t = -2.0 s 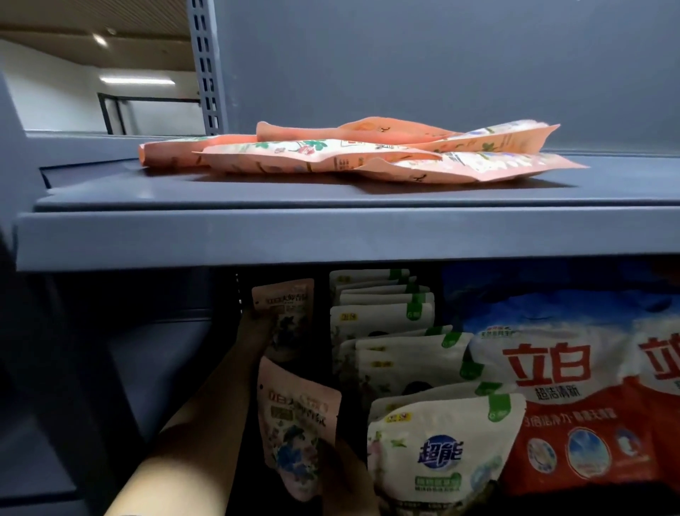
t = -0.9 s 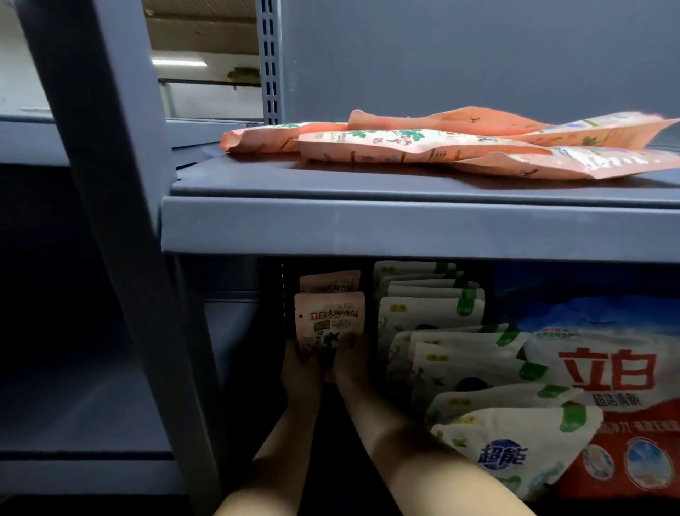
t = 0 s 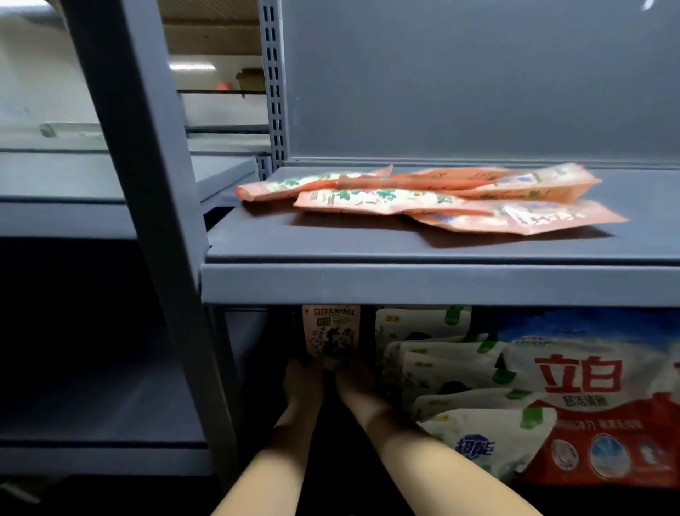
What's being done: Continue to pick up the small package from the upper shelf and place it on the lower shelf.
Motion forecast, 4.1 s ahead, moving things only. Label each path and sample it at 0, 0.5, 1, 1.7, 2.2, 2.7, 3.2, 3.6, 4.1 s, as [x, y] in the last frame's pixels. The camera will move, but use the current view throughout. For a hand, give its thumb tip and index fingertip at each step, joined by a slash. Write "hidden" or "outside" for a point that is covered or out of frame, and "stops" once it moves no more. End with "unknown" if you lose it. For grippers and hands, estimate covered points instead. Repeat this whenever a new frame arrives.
pink detergent pouch: [303, 185] [303, 185] [303, 185] [316, 182] [333, 84] [412, 143] [397, 193] [389, 191] [380, 190]
pink detergent pouch: [436, 178] [436, 178] [436, 178] [443, 131] [501, 121] [557, 77] [563, 91] [545, 101] [573, 114]
left hand: [315, 360]/[305, 362] [334, 369]/[328, 382] [365, 138]/[370, 163] [347, 186]/[321, 167] [296, 69]/[311, 110] [386, 113]/[379, 137] [386, 164]/[395, 153] [402, 173]/[362, 164] [361, 161]/[339, 157]
right hand: [327, 358]/[339, 348] [398, 374]/[396, 374] [553, 173]/[544, 226] [508, 96]/[476, 100] [604, 2]/[563, 18] outside outside [656, 18]/[638, 7] outside/[648, 77]

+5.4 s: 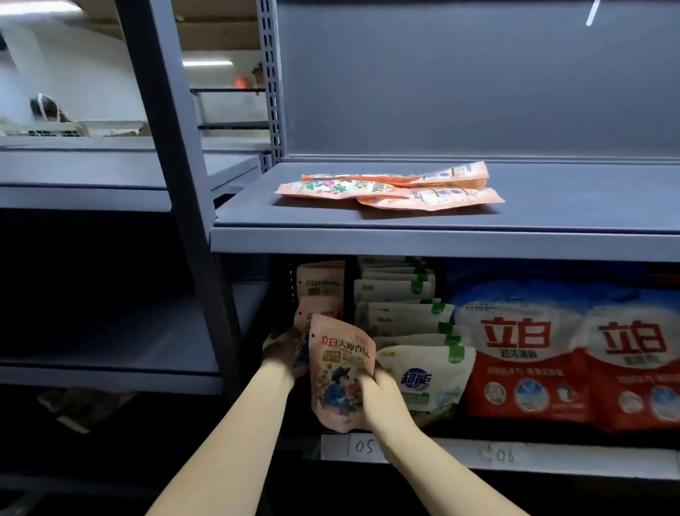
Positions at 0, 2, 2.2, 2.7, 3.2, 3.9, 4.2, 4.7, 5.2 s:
pink detergent pouch: [341, 372] [321, 324] [321, 323] stops
pink detergent pouch: [356, 178] [356, 178] [356, 178] [356, 178] [356, 178] [356, 178] [356, 178] [364, 178] [359, 141]
pink detergent pouch: [448, 176] [448, 176] [448, 176] [448, 176] [448, 176] [448, 176] [448, 176] [430, 176] [472, 109]
left hand: [300, 331]/[303, 332] [317, 337]/[306, 327] [318, 339]/[306, 327] [310, 338]/[292, 333] [307, 328]/[299, 328] [330, 190]/[329, 220] [342, 160]/[344, 156] [358, 176]/[349, 157] [333, 137]/[339, 156]
right hand: [359, 371]/[350, 366] [327, 336]/[332, 333] [326, 338]/[333, 334] [324, 342]/[335, 334] [329, 344]/[334, 329] [423, 234]/[413, 239] [484, 155]/[471, 168] [445, 178]/[432, 179] [523, 124]/[508, 136]

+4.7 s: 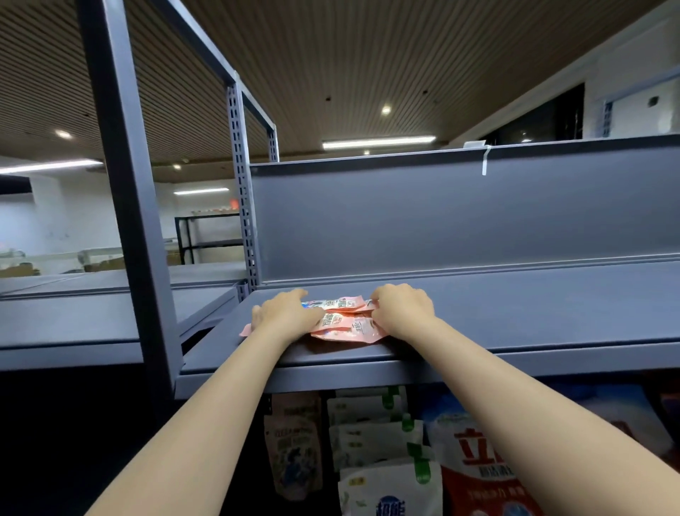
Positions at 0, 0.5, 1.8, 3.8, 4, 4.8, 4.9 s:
pink detergent pouch: [322, 305] [314, 278] [319, 310] hidden [286, 455] [290, 441] [290, 441]
pink detergent pouch: [372, 305] [391, 258] [433, 272] hidden outside [288, 494] [286, 490]
left hand: [312, 310]/[306, 292] [288, 282]/[296, 294] [295, 292]/[289, 303] unknown
right hand: [384, 307]/[376, 306] [431, 267]/[422, 275] [445, 281]/[443, 270] unknown

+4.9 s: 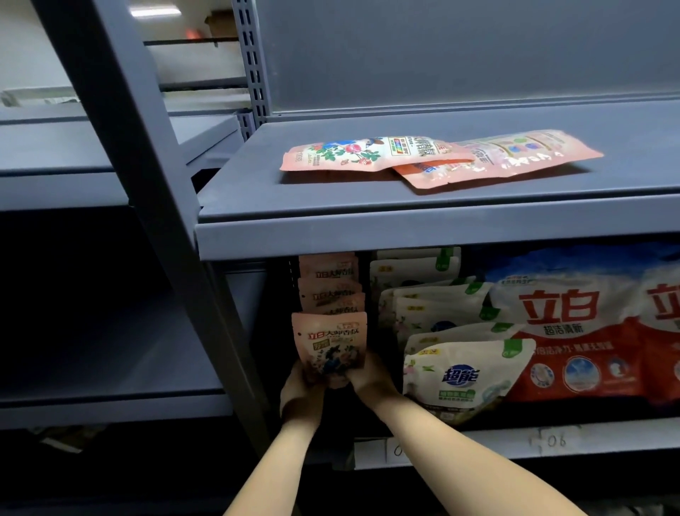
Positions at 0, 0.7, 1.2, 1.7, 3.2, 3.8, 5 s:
pink detergent pouch: [372, 153] [372, 153] [372, 153] [372, 153] [368, 136] [340, 334] [334, 328]
pink detergent pouch: [499, 157] [499, 157] [499, 157] [499, 157] [609, 70] [505, 282] [339, 377]
left hand: [332, 373]/[315, 356] [326, 366]/[300, 365] [394, 337]/[376, 365] [380, 139]/[372, 125] [370, 110]/[365, 110] [325, 328]/[334, 345] [298, 386]/[296, 385]
right hand: [341, 363]/[341, 347] [358, 370]/[364, 350] [404, 358]/[394, 348] [591, 99]/[556, 124] [644, 45]/[643, 33] [561, 249]/[530, 277] [370, 385]/[362, 382]

